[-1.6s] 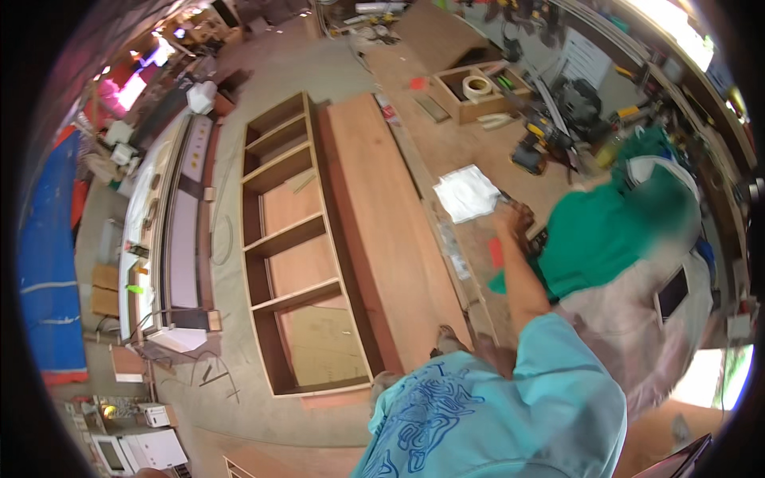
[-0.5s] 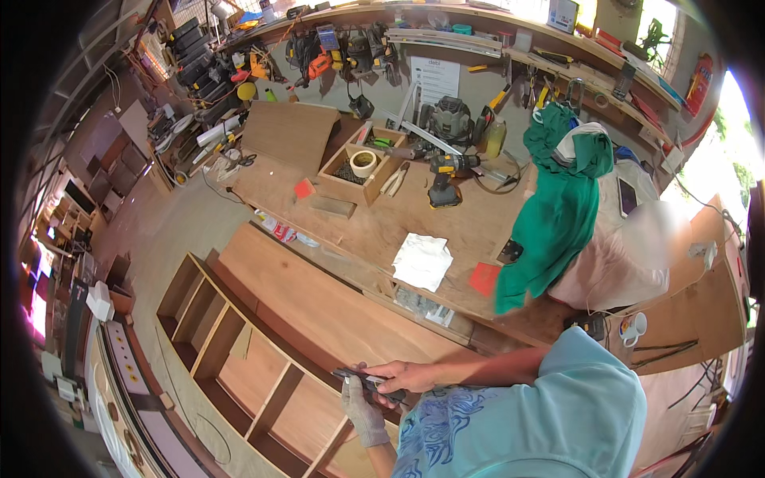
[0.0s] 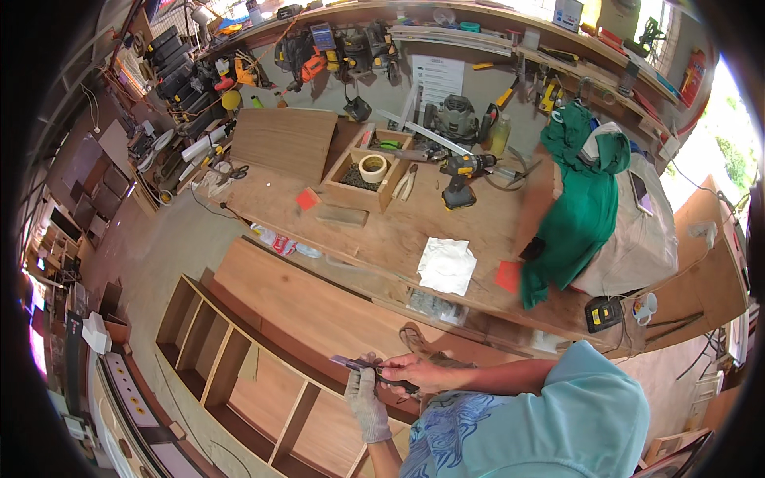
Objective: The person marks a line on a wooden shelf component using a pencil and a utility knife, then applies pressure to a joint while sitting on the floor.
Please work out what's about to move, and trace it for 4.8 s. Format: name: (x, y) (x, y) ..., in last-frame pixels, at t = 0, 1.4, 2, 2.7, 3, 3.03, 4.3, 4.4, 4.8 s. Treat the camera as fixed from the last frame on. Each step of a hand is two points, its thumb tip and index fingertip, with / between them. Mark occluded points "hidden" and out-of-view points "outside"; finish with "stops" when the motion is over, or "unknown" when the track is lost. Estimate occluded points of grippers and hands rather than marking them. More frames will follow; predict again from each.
black and grey utility knife: (375, 374) (302, 315) (323, 312) (333, 335) (332, 340) (335, 339) (313, 397) (308, 383) (347, 367)
left hand: (369, 370)/(367, 358) (275, 316)/(280, 319) (251, 319)/(255, 316) (306, 329)/(309, 325) (268, 321)/(272, 317) (265, 319)/(270, 315) (303, 409)/(305, 403) (315, 403)/(314, 397) (385, 378)/(386, 377)
right hand: (384, 375)/(376, 375) (314, 318)/(326, 320) (331, 325)/(340, 329) (342, 348)/(347, 342) (342, 343)/(346, 336) (345, 343)/(347, 337) (317, 398)/(316, 397) (313, 382)/(308, 378) (356, 363)/(351, 363)

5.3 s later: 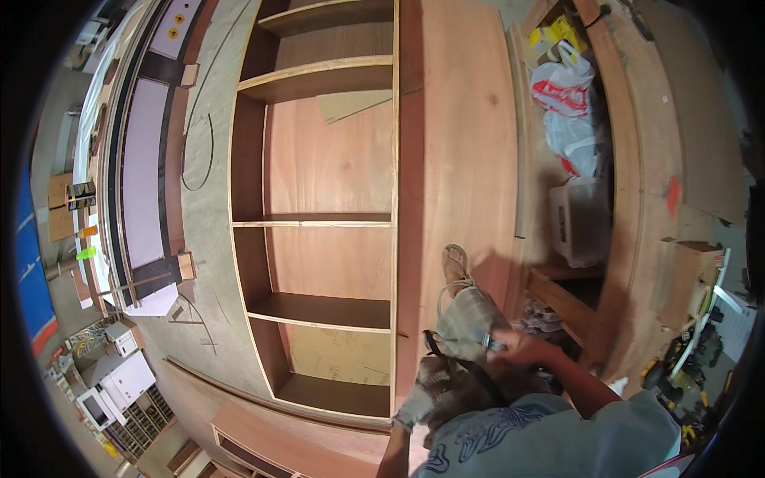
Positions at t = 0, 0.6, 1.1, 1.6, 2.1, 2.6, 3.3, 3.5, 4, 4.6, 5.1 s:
black and grey utility knife: (495, 344) (422, 196) (435, 237) (425, 266) (423, 238) (425, 174) (422, 165) (420, 170) (423, 171) (418, 161) (419, 176)
left hand: (436, 387)/(435, 378) (403, 300)/(389, 293) (402, 292)/(388, 287) (396, 293)/(385, 284) (333, 302)/(325, 300) (331, 304)/(325, 301) stops
right hand: (491, 357)/(487, 345) (414, 193)/(410, 189) (433, 222)/(428, 226) (421, 260)/(416, 257) (418, 236)/(413, 223) (417, 171)/(412, 165) (409, 163)/(405, 159) (409, 169)/(404, 165) (411, 170)/(407, 166) (410, 158)/(400, 154) (409, 175)/(403, 171)

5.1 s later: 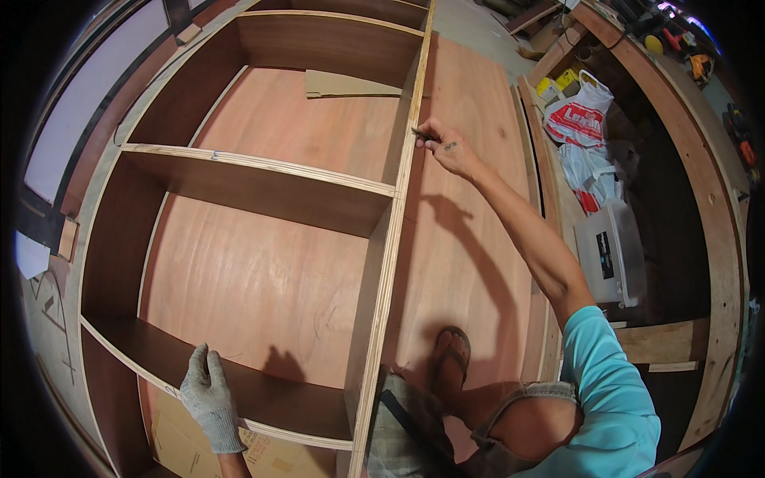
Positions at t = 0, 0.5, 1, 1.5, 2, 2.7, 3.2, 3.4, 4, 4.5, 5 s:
black and grey utility knife: (445, 147) (446, 138) (447, 186) (447, 129) (442, 174) (449, 153) (452, 263) (459, 258) (438, 135) (444, 139) (443, 156)
left hand: (211, 355)/(204, 348) (207, 356)/(201, 348) (209, 353)/(204, 347) (209, 357)/(204, 350) (209, 355)/(203, 348) (208, 355)/(203, 350) (325, 250)/(307, 215) (406, 185)/(377, 154) (400, 205)/(393, 179) (394, 246)/(378, 208) (397, 245)/(374, 229)
right hand: (428, 143)/(421, 133) (430, 132)/(424, 124) (427, 181)/(419, 171) (422, 124)/(411, 116) (426, 172)/(408, 167) (428, 143)/(418, 136) (431, 260)/(424, 250) (442, 254)/(437, 242) (417, 127)/(403, 120) (424, 131)/(410, 125) (424, 153)/(405, 145)

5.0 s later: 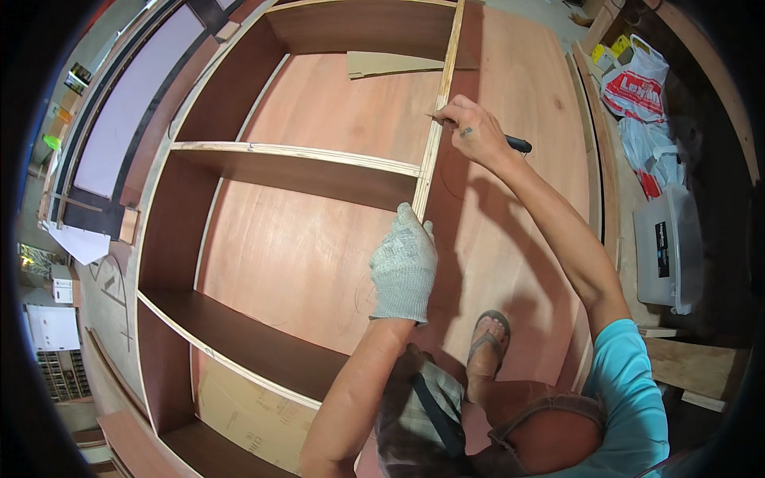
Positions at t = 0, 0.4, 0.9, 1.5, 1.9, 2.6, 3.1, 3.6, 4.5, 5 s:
black and grey utility knife: (478, 131) (475, 160) (480, 162) (483, 118) (493, 86) (485, 114) (471, 182) (470, 213) (449, 294) (463, 237)
left hand: (426, 226)/(403, 210) (427, 225)/(406, 213) (424, 223)/(404, 220) (429, 220)/(410, 220) (428, 224)/(411, 228) (430, 222)/(411, 220) (430, 219)/(412, 223) (407, 306)/(396, 297) (378, 380)/(360, 380) (377, 376)/(360, 374)
right hand: (457, 129)/(437, 122) (456, 163)/(431, 155) (456, 155)/(444, 143) (455, 116)/(445, 105) (470, 78)/(462, 69) (462, 110)/(453, 100) (449, 177)/(437, 166) (441, 210)/(431, 201) (432, 291)/(415, 286) (443, 230)/(425, 223)

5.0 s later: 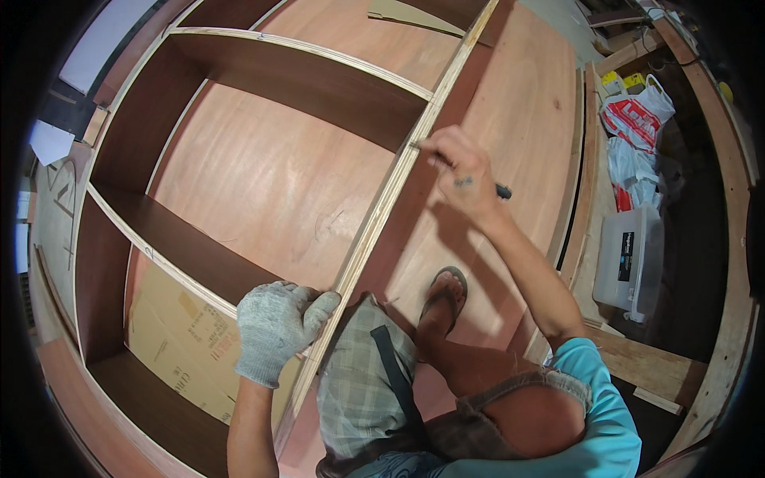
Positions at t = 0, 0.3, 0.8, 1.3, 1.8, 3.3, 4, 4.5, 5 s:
black and grey utility knife: (460, 168) (437, 229) (466, 140) (428, 248) (522, 164) (433, 238) (423, 245) (377, 348) (393, 306)
left hand: (341, 299)/(317, 297) (339, 300)/(313, 304) (338, 310)/(311, 307) (345, 306)/(317, 308) (297, 438)/(270, 412) (298, 434)/(277, 422) stops
right hand: (441, 158)/(426, 144) (415, 226)/(397, 216) (444, 128)/(433, 114) (408, 241)/(393, 233) (498, 163)/(488, 138) (413, 224)/(394, 212) (405, 230)/(388, 220) (370, 337)/(339, 332) (382, 288)/(355, 282)

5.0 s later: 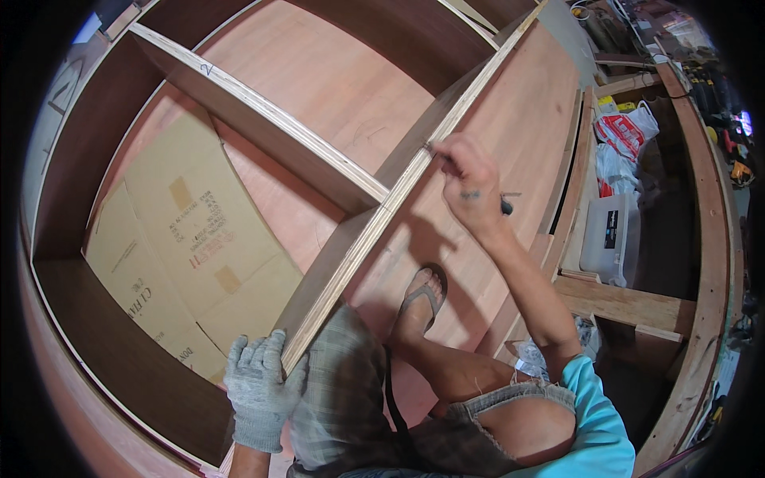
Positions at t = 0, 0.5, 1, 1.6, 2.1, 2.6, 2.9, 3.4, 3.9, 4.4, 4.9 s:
black and grey utility knife: (469, 177) (487, 171) (474, 160) (424, 260) (484, 157) (372, 323) (458, 197) (491, 153) (458, 204) (412, 288) (423, 260)
left hand: (302, 362)/(279, 338) (301, 365)/(277, 338) (300, 362)/(277, 337) (325, 334)/(299, 288) (301, 358)/(281, 330) (279, 396)/(255, 375) (284, 390)/(261, 369) (258, 428)/(236, 410) stops
right hand: (457, 162)/(441, 145) (470, 158)/(463, 137) (460, 147)/(449, 133) (411, 257)/(383, 242) (470, 136)/(461, 119) (369, 318)/(337, 310) (435, 184)/(430, 166) (476, 137)/(468, 122) (441, 189)/(429, 171) (399, 269)/(382, 258) (412, 240)/(393, 224)

